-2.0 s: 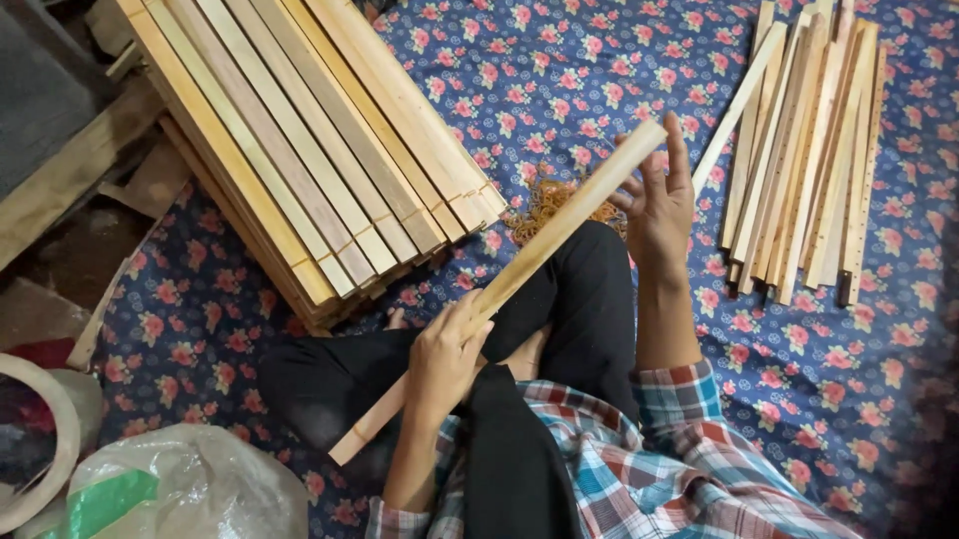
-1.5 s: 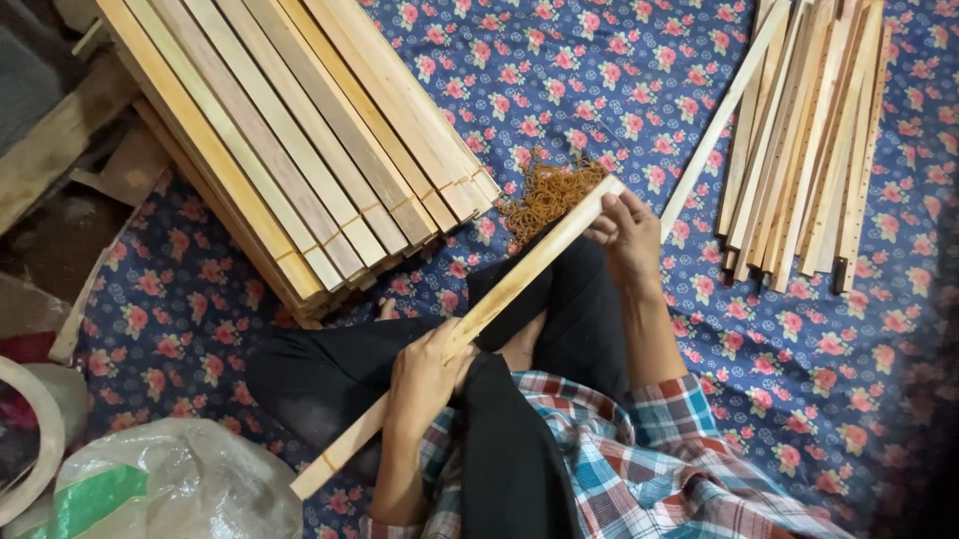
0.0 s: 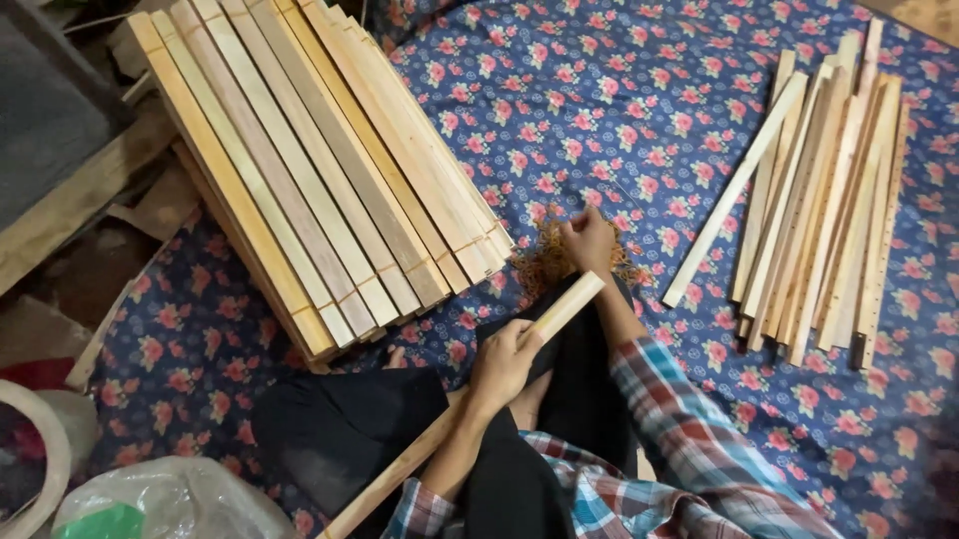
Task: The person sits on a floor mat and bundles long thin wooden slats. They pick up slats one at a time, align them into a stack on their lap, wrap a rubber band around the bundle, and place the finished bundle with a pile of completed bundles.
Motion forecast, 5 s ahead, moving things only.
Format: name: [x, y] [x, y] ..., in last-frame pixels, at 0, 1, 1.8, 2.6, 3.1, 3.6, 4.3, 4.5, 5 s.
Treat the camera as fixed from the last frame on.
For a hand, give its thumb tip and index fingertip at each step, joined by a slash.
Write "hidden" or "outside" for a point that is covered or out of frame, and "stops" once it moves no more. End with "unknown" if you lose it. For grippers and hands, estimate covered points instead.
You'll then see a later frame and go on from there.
bundle of yellowish wooden slats: [450, 419] [423, 471] [429, 507] [279, 420] [481, 266] [500, 287] [461, 225] [403, 182] [374, 152]
orange rubber band: [569, 226] [529, 364] [549, 387] [551, 435] [549, 401] hidden hidden hidden hidden
left hand: [540, 336]/[536, 330] [491, 371]/[487, 360] [530, 425]/[525, 399] [512, 433]/[499, 430] [544, 359]/[517, 321] [540, 357]/[525, 317] [531, 351]/[515, 318] [495, 312]/[450, 267] [437, 231]/[418, 201]
right hand: [566, 226]/[573, 226] [544, 393]/[547, 412] [589, 362]/[577, 335] [556, 460]/[565, 448] [542, 409]/[538, 410] [528, 421]/[525, 434] [510, 397]/[530, 342] [483, 343]/[495, 300] [418, 254]/[426, 226]

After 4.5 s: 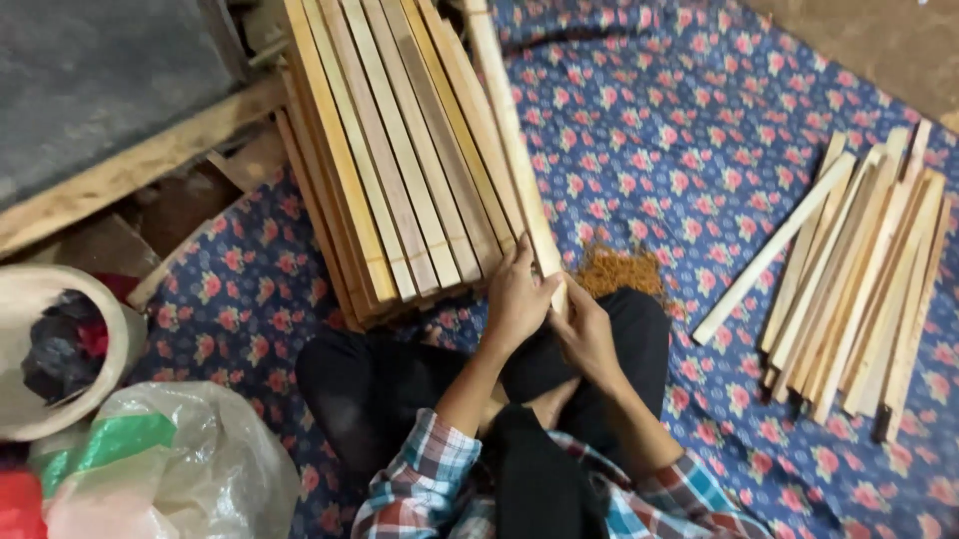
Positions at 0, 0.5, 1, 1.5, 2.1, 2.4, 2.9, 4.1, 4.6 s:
bundle of yellowish wooden slats: [512, 150] [479, 130] [474, 134] [486, 156] stops
bundle of pale wooden slats: [776, 246] [776, 246] [776, 246] [776, 246] [779, 234] [728, 271] [706, 271] [671, 299] [528, 349]
left hand: [562, 281]/[528, 237] [514, 210]/[502, 182] [502, 208]/[493, 182] [655, 331]/[666, 313] [701, 332]/[686, 319] [682, 344]/[684, 333] [664, 350]/[666, 335] [599, 384]/[604, 358] [408, 443]/[397, 414]
right hand: [541, 312]/[557, 278] [489, 230]/[500, 209] [488, 239]/[500, 199] [685, 318]/[684, 313] [683, 342]/[684, 339] [705, 348]/[701, 353] [759, 332]/[767, 330] [689, 321]/[672, 326] [610, 319]/[608, 302]

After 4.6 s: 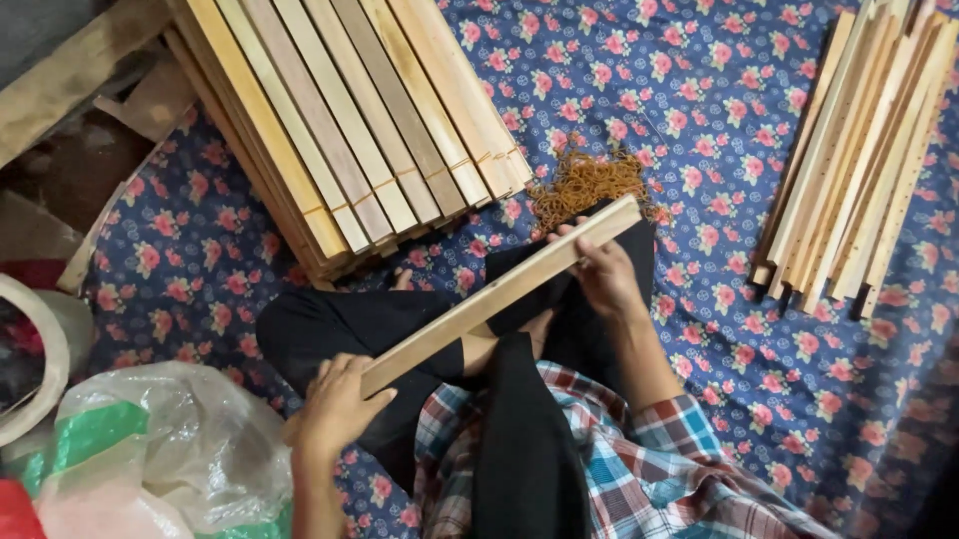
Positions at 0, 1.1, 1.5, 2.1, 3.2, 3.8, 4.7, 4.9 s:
bundle of pale wooden slats: [494, 298] [469, 320] [473, 315] [489, 310] [507, 294] [466, 351] [462, 424] [435, 443]
orange rubber band: hidden hidden hidden hidden hidden [638, 256] [559, 281] [542, 281]
left hand: [389, 391]/[374, 363] [549, 288]/[543, 259] [545, 288]/[542, 261] [586, 272]/[562, 260] [598, 261]/[587, 263] [573, 279]/[562, 274] [548, 293]/[536, 286] [532, 304]/[521, 293]
right hand: [585, 241]/[583, 221] [626, 242]/[635, 213] [625, 244]/[635, 215] [625, 245]/[635, 220] [601, 263]/[601, 261] [655, 231]/[647, 215] [584, 288]/[594, 253] [628, 263]/[577, 243]

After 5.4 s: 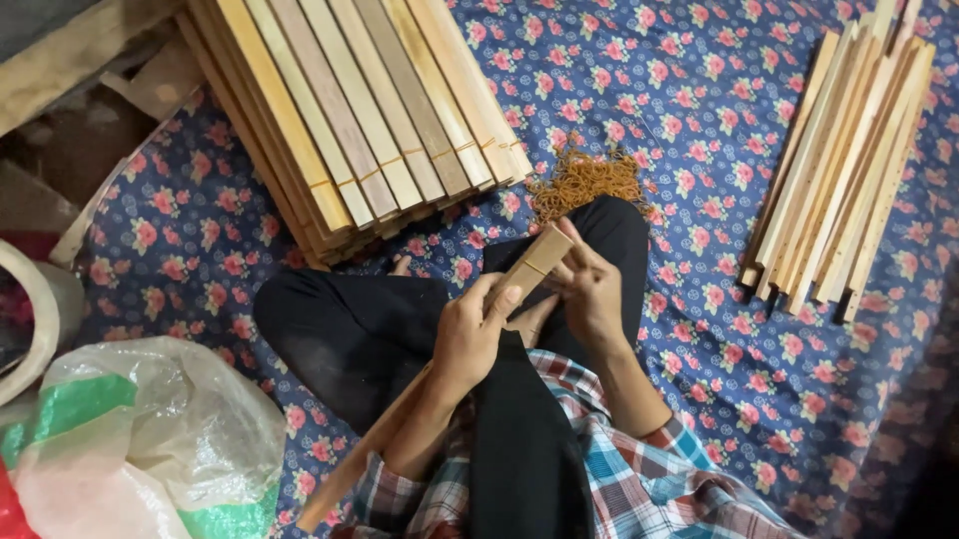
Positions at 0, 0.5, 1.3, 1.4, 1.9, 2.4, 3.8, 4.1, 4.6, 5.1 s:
bundle of pale wooden slats: [432, 377] [286, 325] [437, 167] [434, 179] [433, 175] [445, 223] [482, 323] [485, 319] [464, 334] [443, 352]
orange rubber band: [535, 268] [534, 307] hidden hidden hidden hidden hidden hidden hidden hidden
orange rubber band: hidden hidden hidden hidden hidden hidden [667, 212] [671, 216] [656, 216] [541, 260]
left hand: [518, 290]/[512, 284] [501, 318]/[495, 309] [436, 187]/[372, 131] [447, 177]/[453, 125] [452, 152]/[426, 135] [444, 271]/[416, 244] [572, 244]/[566, 250] [577, 244]/[568, 254] [565, 259]/[558, 268] [508, 241]/[510, 248]
right hand: [565, 258]/[559, 223] [555, 330]/[547, 301] [527, 322]/[499, 333] [520, 314]/[480, 330] [479, 330]/[467, 316] [532, 232]/[526, 192] [663, 213]/[672, 211] [666, 215]/[674, 212] [648, 227]/[655, 192] [561, 317]/[561, 323]

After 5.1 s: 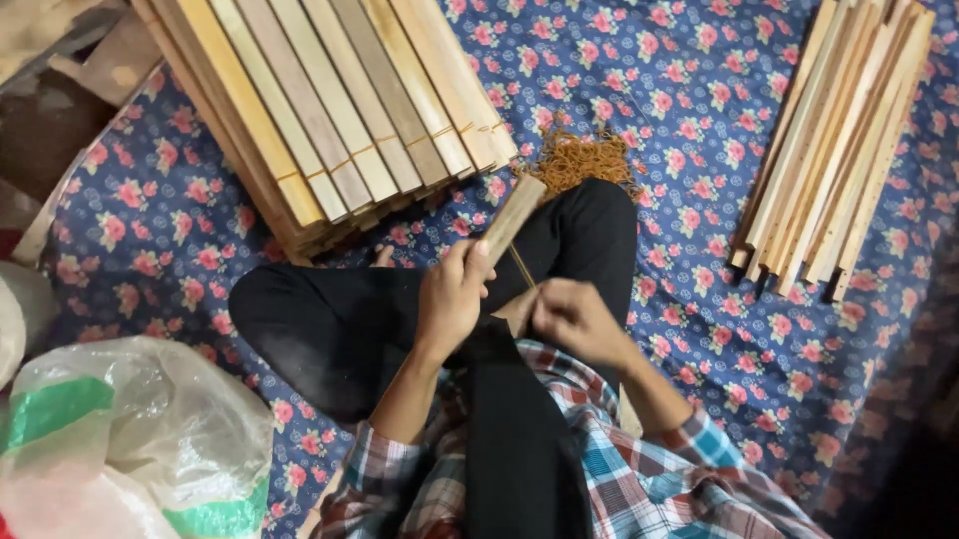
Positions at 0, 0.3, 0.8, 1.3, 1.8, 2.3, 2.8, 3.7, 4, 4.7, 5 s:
bundle of pale wooden slats: [420, 367] [433, 376] [397, 367] [271, 253] [494, 163] [508, 166] [473, 61] [413, 5] [444, 24] stops
pile of loose wooden slats: [832, 147] [832, 147] [832, 147] [832, 147] [832, 147] [832, 147] [832, 147] [832, 147] [832, 147] [841, 162] [857, 166]
orange rubber band: [521, 266] [533, 268] [524, 299] [531, 310] hidden hidden hidden hidden hidden hidden hidden
left hand: [484, 251]/[489, 255] [485, 260]/[496, 264] [509, 308]/[507, 297] [504, 304]/[499, 286] [530, 255]/[517, 231] [535, 258]/[527, 239] [517, 182]/[492, 154] [471, 112]/[446, 69] [579, 144]/[566, 96] [693, 264]/[698, 255] [739, 263]/[728, 245]
right hand: [542, 326]/[543, 331] [595, 292]/[593, 272] [559, 277]/[555, 251] [534, 326]/[533, 322] [525, 301]/[515, 307] [517, 302]/[516, 316] [501, 225]/[519, 189] [452, 161]/[456, 123] [551, 179]/[562, 143] [828, 215]/[867, 235] [822, 211]/[865, 240]

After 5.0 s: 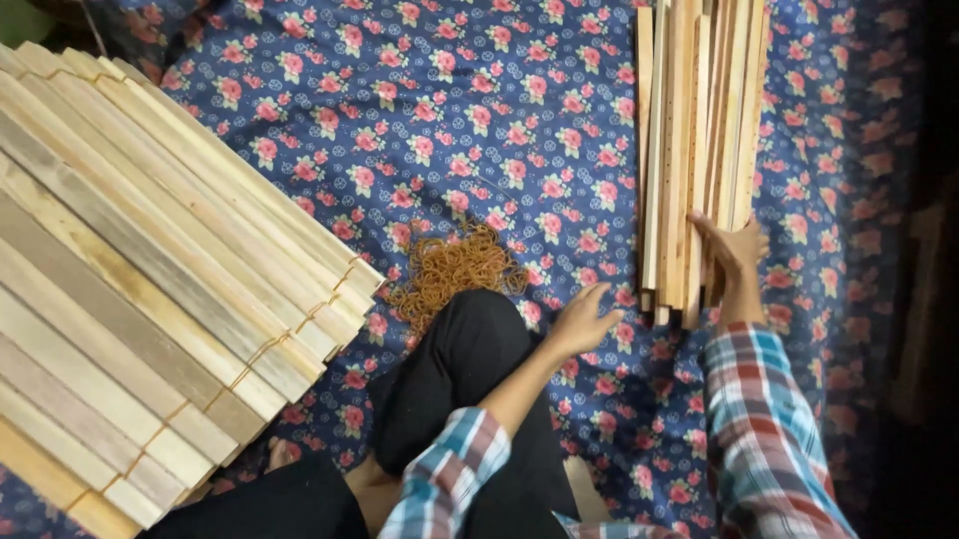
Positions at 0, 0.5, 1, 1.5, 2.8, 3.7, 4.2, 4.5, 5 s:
pile of loose wooden slats: [700, 157] [687, 147] [556, 185] [546, 203] [519, 303] stops
pair of tan wooden slats: hidden hidden [530, 209] [501, 206] [444, 316] [397, 457] [374, 517] [370, 518] [367, 521]
left hand: [620, 313]/[607, 288] [656, 312]/[622, 278] [610, 363]/[553, 336] [574, 363]/[548, 337] [440, 334]/[450, 328] outside/[355, 524] [418, 495]/[367, 463] [408, 478]/[389, 452] [402, 482]/[384, 459]
right hand: [688, 210]/[746, 214] [665, 225]/[718, 227] [566, 282]/[610, 247] [541, 298]/[554, 277] [462, 437]/[463, 418] [459, 311]/[454, 286] [428, 356]/[439, 350] [431, 360]/[442, 350] [425, 366]/[442, 349]

